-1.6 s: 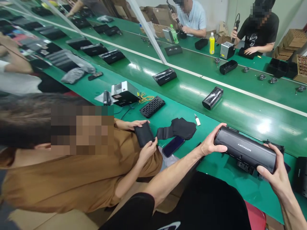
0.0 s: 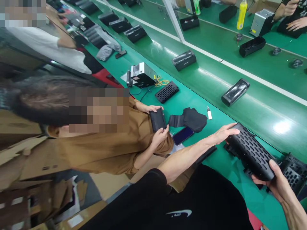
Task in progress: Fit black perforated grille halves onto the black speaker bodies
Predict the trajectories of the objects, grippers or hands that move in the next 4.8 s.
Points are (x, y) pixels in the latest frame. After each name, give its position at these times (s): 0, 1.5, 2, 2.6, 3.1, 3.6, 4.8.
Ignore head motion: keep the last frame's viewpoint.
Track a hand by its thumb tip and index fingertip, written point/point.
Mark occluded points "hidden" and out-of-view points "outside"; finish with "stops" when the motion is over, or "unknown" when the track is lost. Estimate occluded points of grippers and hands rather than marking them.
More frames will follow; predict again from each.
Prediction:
black perforated grille half: (207, 155) (215, 143) (222, 144) (223, 148) (221, 148) (218, 147) (218, 147)
left hand: (240, 132)/(239, 125) (210, 134)/(211, 137) (217, 131)/(217, 131) (223, 137)/(220, 135) (219, 138)/(216, 138) (213, 135)/(212, 138) (212, 134)/(212, 138)
right hand: (267, 159)/(259, 158) (226, 144)/(228, 139) (230, 149)/(231, 140) (226, 154)/(226, 145) (225, 152)/(226, 144) (221, 152)/(222, 145) (222, 152)/(222, 146)

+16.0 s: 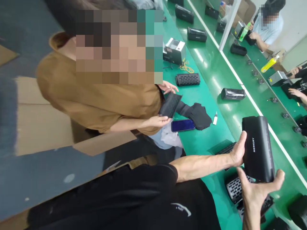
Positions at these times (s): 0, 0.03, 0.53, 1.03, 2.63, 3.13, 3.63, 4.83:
black perforated grille half: hidden hidden hidden (264, 177) (240, 183) (231, 179) (228, 180) hidden
black cylindrical speaker body: (258, 149) (260, 150) (282, 176) (267, 170) (239, 187) (228, 182) (227, 183) (234, 185)
left hand: (244, 133)/(259, 142) (244, 133)/(260, 142) (263, 163)/(284, 141) (245, 154)/(249, 140) (239, 156)/(231, 157) (230, 153)/(216, 166) (227, 157)/(221, 158) (223, 177)/(224, 157)
right hand: (242, 169)/(284, 170) (243, 167)/(287, 173) (276, 199)/(305, 188) (274, 194)/(292, 180) (263, 195)/(254, 185) (240, 180)/(228, 186) (242, 182)/(234, 181) (242, 205)/(250, 188)

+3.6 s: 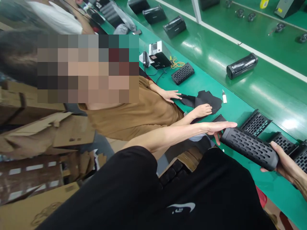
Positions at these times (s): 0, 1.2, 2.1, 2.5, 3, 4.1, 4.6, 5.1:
black perforated grille half: (249, 146) hidden hidden (248, 170) (252, 159) (276, 123) hidden hidden
black cylindrical speaker body: (249, 148) (255, 149) (250, 159) (250, 162) (254, 155) (276, 123) hidden hidden
black perforated grille half: (218, 121) (218, 121) (218, 121) (218, 121) (218, 121) (218, 121) (218, 121) (212, 128)
left hand: (238, 126)/(235, 129) (238, 145)/(236, 127) (229, 159)/(232, 135) (231, 155)/(233, 136) (233, 143)/(235, 132) (245, 110)/(242, 104) (209, 118)/(209, 120) (216, 119)/(215, 123)
right hand: (266, 143)/(259, 145) (267, 163)/(276, 147) (267, 179)/(272, 157) (269, 174)/(271, 158) (272, 156)/(276, 144) outside/(306, 122) unknown

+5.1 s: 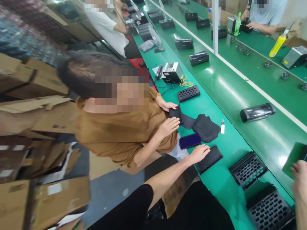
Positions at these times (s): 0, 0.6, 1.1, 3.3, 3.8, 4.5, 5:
black perforated grille half: (209, 159) (232, 163) (229, 153) (234, 174) (234, 174) (235, 172) (236, 171)
left hand: (214, 148)/(212, 151) (229, 147)/(228, 152) (222, 137)/(239, 147) (224, 152)/(240, 165) (225, 153)/(241, 165) (226, 151)/(244, 164) (228, 150)/(249, 166)
right hand: (287, 154)/(289, 156) (244, 153)/(240, 153) (256, 132)/(256, 136) unknown

